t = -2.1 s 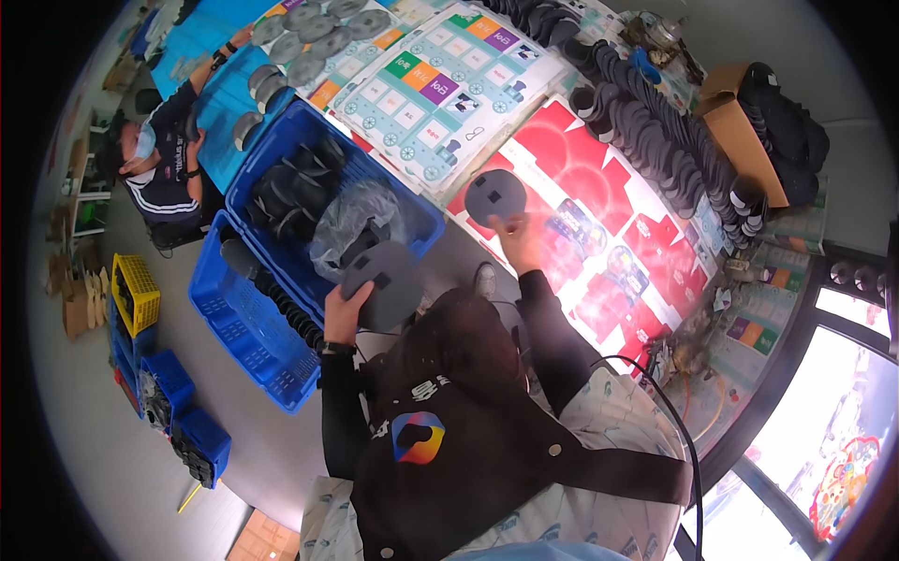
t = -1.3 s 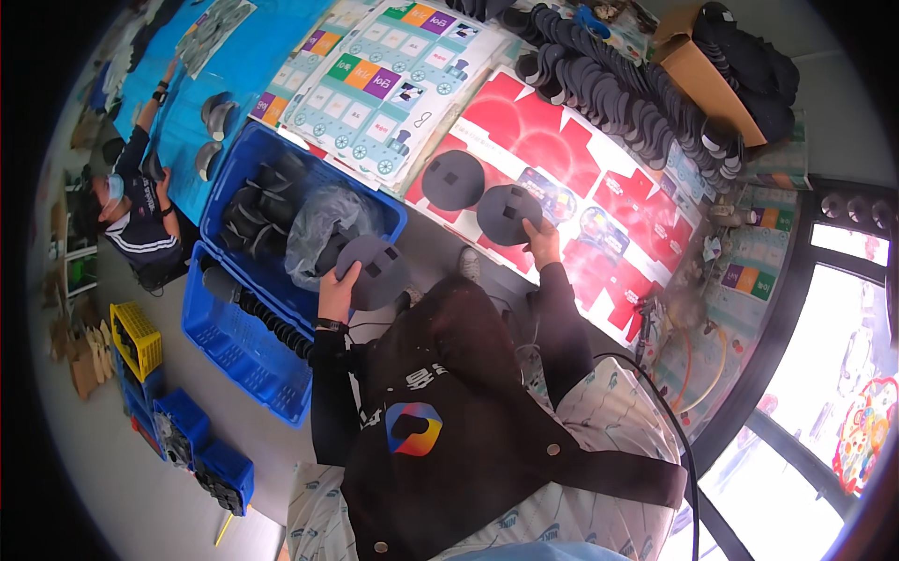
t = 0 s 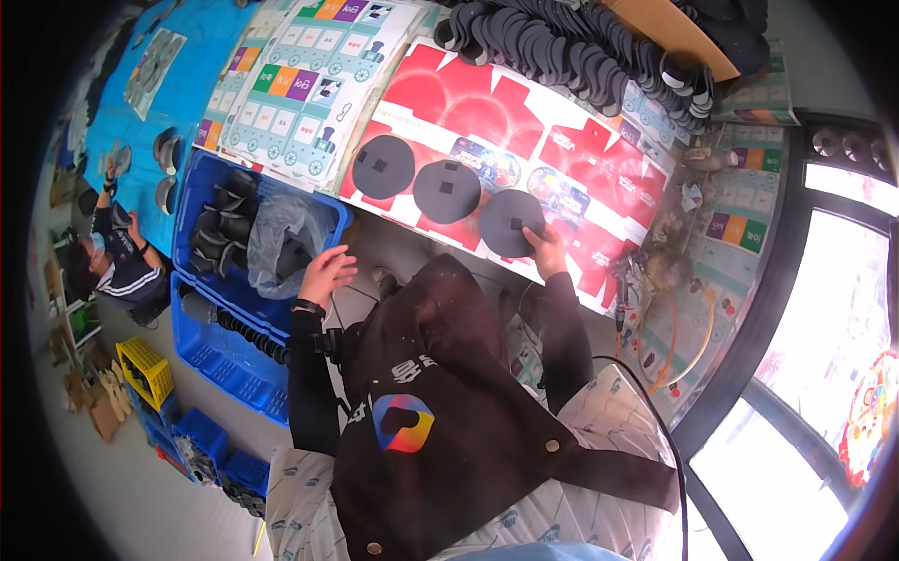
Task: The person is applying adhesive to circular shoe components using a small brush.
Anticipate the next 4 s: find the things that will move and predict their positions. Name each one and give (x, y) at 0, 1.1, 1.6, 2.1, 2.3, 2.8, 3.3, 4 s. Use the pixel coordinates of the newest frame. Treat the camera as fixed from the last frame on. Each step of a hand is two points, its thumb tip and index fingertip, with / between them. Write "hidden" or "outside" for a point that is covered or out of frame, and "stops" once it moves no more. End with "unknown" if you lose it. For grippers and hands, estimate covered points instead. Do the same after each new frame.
dark gray fabric disc: hidden hidden hidden (276, 277) (341, 297) (524, 255) (551, 243) (564, 248)
dark gray fabric disc: hidden hidden hidden hidden hidden (448, 294) (428, 291) (432, 236)
left hand: (341, 255)/(346, 248) (294, 250)/(273, 252) (320, 247)/(308, 252) (255, 283)/(258, 272) (317, 300)/(321, 291) (419, 300)/(423, 273) (412, 293)/(411, 275) (407, 261)/(414, 242)
right hand: (526, 229)/(526, 218) (496, 272)/(496, 267) (466, 284)/(467, 277) (389, 290)/(395, 271) (352, 300)/(361, 256) (548, 267)/(546, 256) (571, 253)/(570, 242) (457, 222)/(473, 227)

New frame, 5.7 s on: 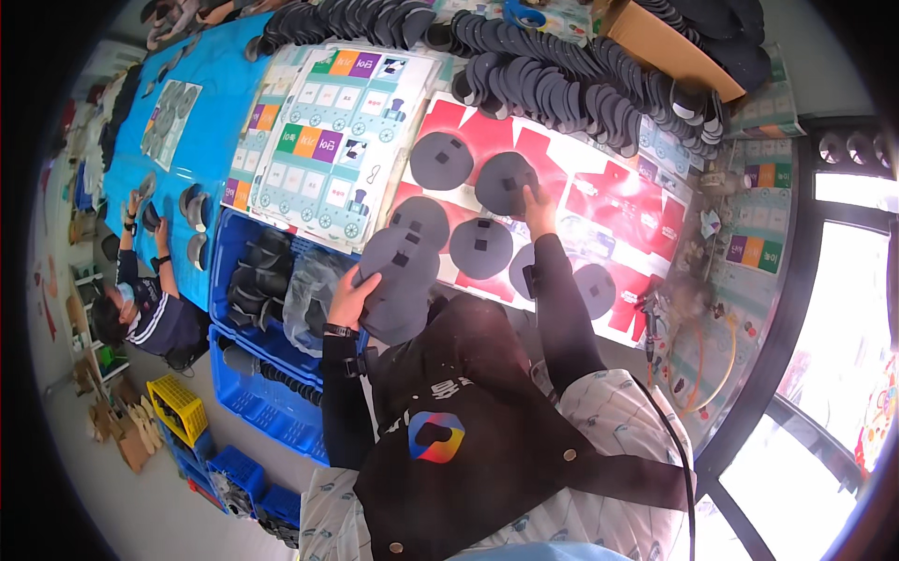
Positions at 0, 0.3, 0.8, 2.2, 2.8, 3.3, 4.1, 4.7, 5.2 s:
dark gray fabric disc: (398, 264) (403, 271) (534, 213) (543, 220) stops
dark gray fabric disc: hidden hidden (441, 285) (598, 226) (603, 231) stops
dark gray fabric disc: hidden hidden hidden (506, 270) (565, 260) (661, 220) (645, 221) stops
dark gray fabric disc: hidden hidden hidden (507, 300) (543, 296) (462, 269) (333, 343) (328, 303) (325, 310)
left hand: (377, 279)/(375, 265) (385, 282)/(384, 269) (439, 263)/(440, 249) (492, 267)/(492, 249) (543, 267)/(539, 250) (443, 256)/(443, 231) (319, 337)/(315, 332) (325, 327)/(317, 320) (531, 291)/(543, 283)
right hand: (517, 187)/(519, 187) (514, 187)/(529, 185) (547, 215)/(547, 208) (620, 232)/(615, 233) (568, 259)/(562, 249) (655, 218)/(662, 221) (668, 256)/(671, 254) (641, 340)/(644, 335) (621, 284)/(603, 272)

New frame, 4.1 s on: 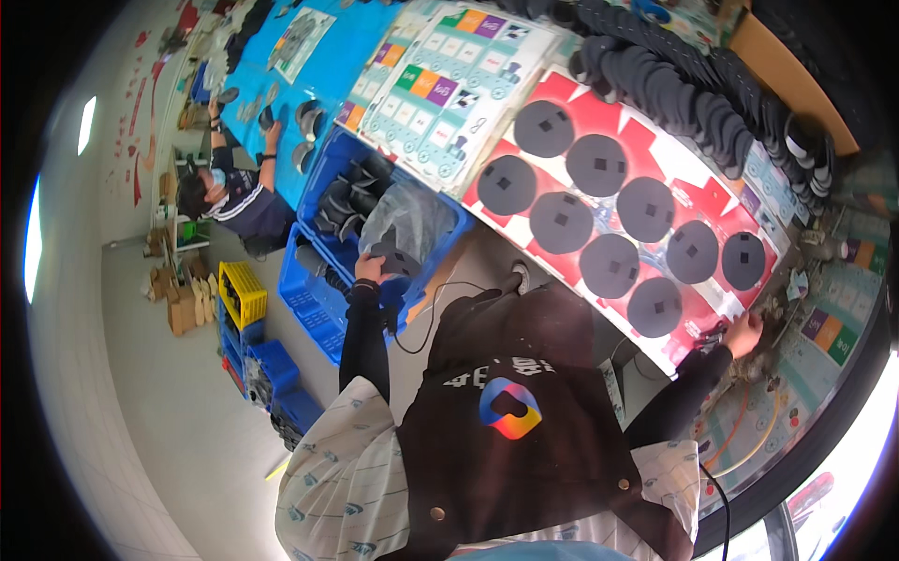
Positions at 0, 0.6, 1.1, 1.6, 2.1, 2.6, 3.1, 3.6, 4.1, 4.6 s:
dark gray fabric disc: (393, 264) (405, 226) (395, 230) stops
left hand: (383, 254)/(381, 249) (394, 248)/(389, 239) (593, 280)/(608, 278) (614, 185)/(624, 176) (519, 121)/(529, 115) (485, 183)/(505, 172) (346, 316)/(358, 293) (259, 355)/(268, 316) (314, 302)/(345, 274) (397, 268)/(421, 265)
right hand: (746, 310)/(749, 310) (684, 385)/(689, 381) (686, 314)/(674, 294) (708, 233)/(697, 215) (666, 244)/(649, 225) (593, 208)/(578, 201) (407, 311)/(394, 293) (297, 414)/(282, 401) (329, 309)/(266, 281) (602, 269)/(600, 257)

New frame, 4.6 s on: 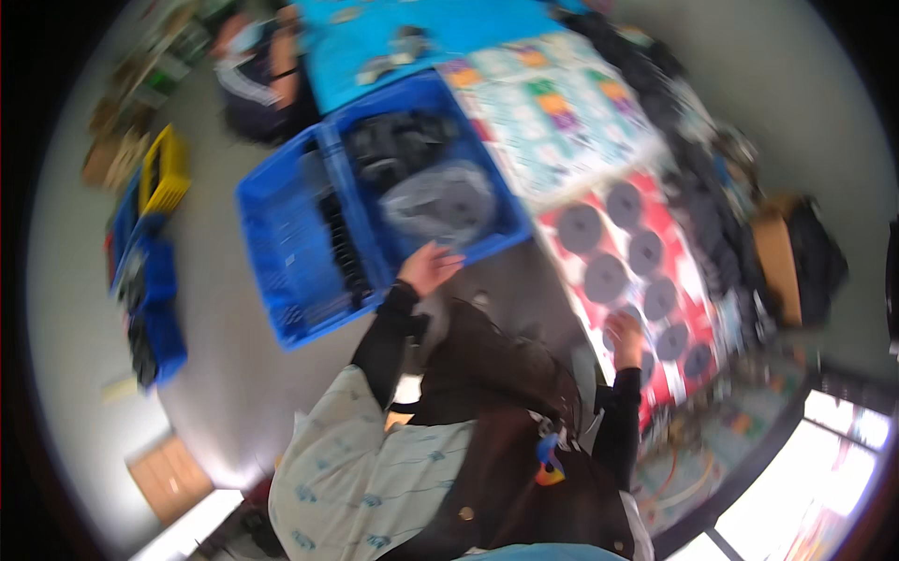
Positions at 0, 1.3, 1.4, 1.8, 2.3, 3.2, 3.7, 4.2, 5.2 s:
adhesive spray gun with hose: hidden (653, 382) (645, 358) (599, 270) (608, 257) (603, 232) (602, 237) stops
left hand: (429, 240)/(448, 250) (426, 338)/(429, 346) (425, 331)/(425, 336) (376, 248)/(377, 262) (249, 448)/(238, 388) (420, 257)/(410, 244) (423, 249)/(412, 233) stops
right hand: (619, 320)/(615, 310) (645, 389)/(644, 380) (639, 365)/(636, 355) (595, 284)/(601, 279) (608, 273)/(606, 267) (602, 249)/(600, 244) (600, 257)/(597, 250) stops

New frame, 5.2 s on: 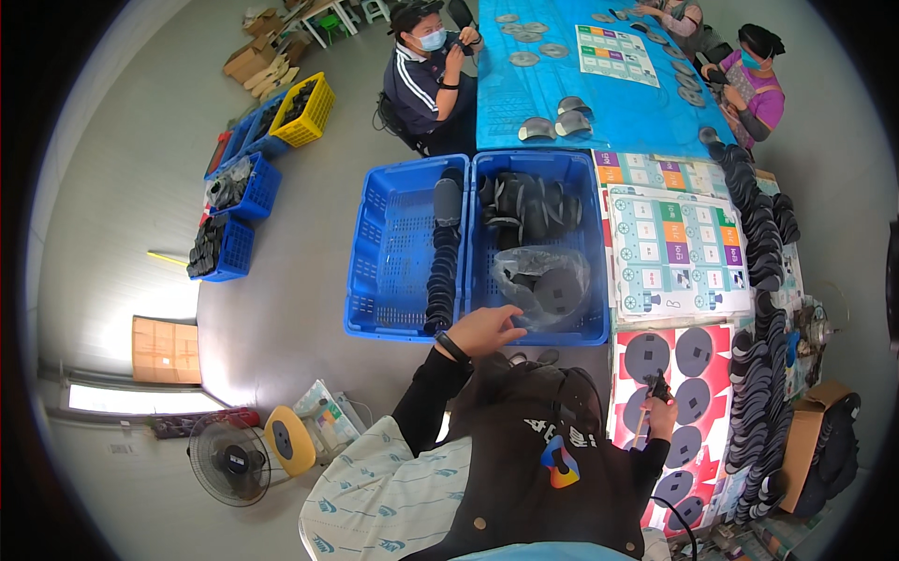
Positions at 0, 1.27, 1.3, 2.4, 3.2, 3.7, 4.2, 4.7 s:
left hand: (521, 333)/(519, 313) (482, 286)/(446, 245) (482, 286)/(447, 245) (502, 294)/(483, 251) (488, 270)/(466, 228) (474, 321)/(478, 310) (496, 328)/(501, 319) (500, 331)/(505, 323)
right hand: (651, 401)/(651, 396) (649, 402)/(651, 398) (649, 403)/(651, 398) (647, 405)/(650, 397) (649, 402)/(649, 398) (658, 391)/(660, 388) (657, 385)/(660, 378) (660, 403)/(660, 401)

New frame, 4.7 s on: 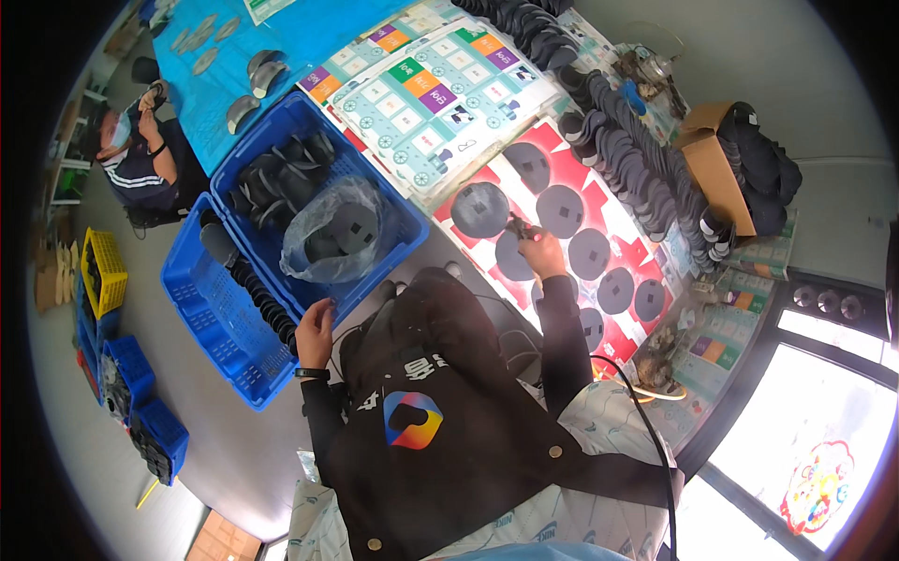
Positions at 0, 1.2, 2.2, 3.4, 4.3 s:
adhesive spray gun with hose: (521, 229) (499, 232) (549, 272) (564, 261) (539, 282)
left hand: (327, 311)/(327, 300) (330, 314)/(330, 304) (346, 314)/(346, 304) (386, 316)/(386, 307) (387, 322)/(387, 312)
right hand: (525, 239)/(525, 236) (506, 244)/(505, 234) (544, 284)/(548, 274) (569, 274)/(568, 267) (539, 297)/(542, 293)

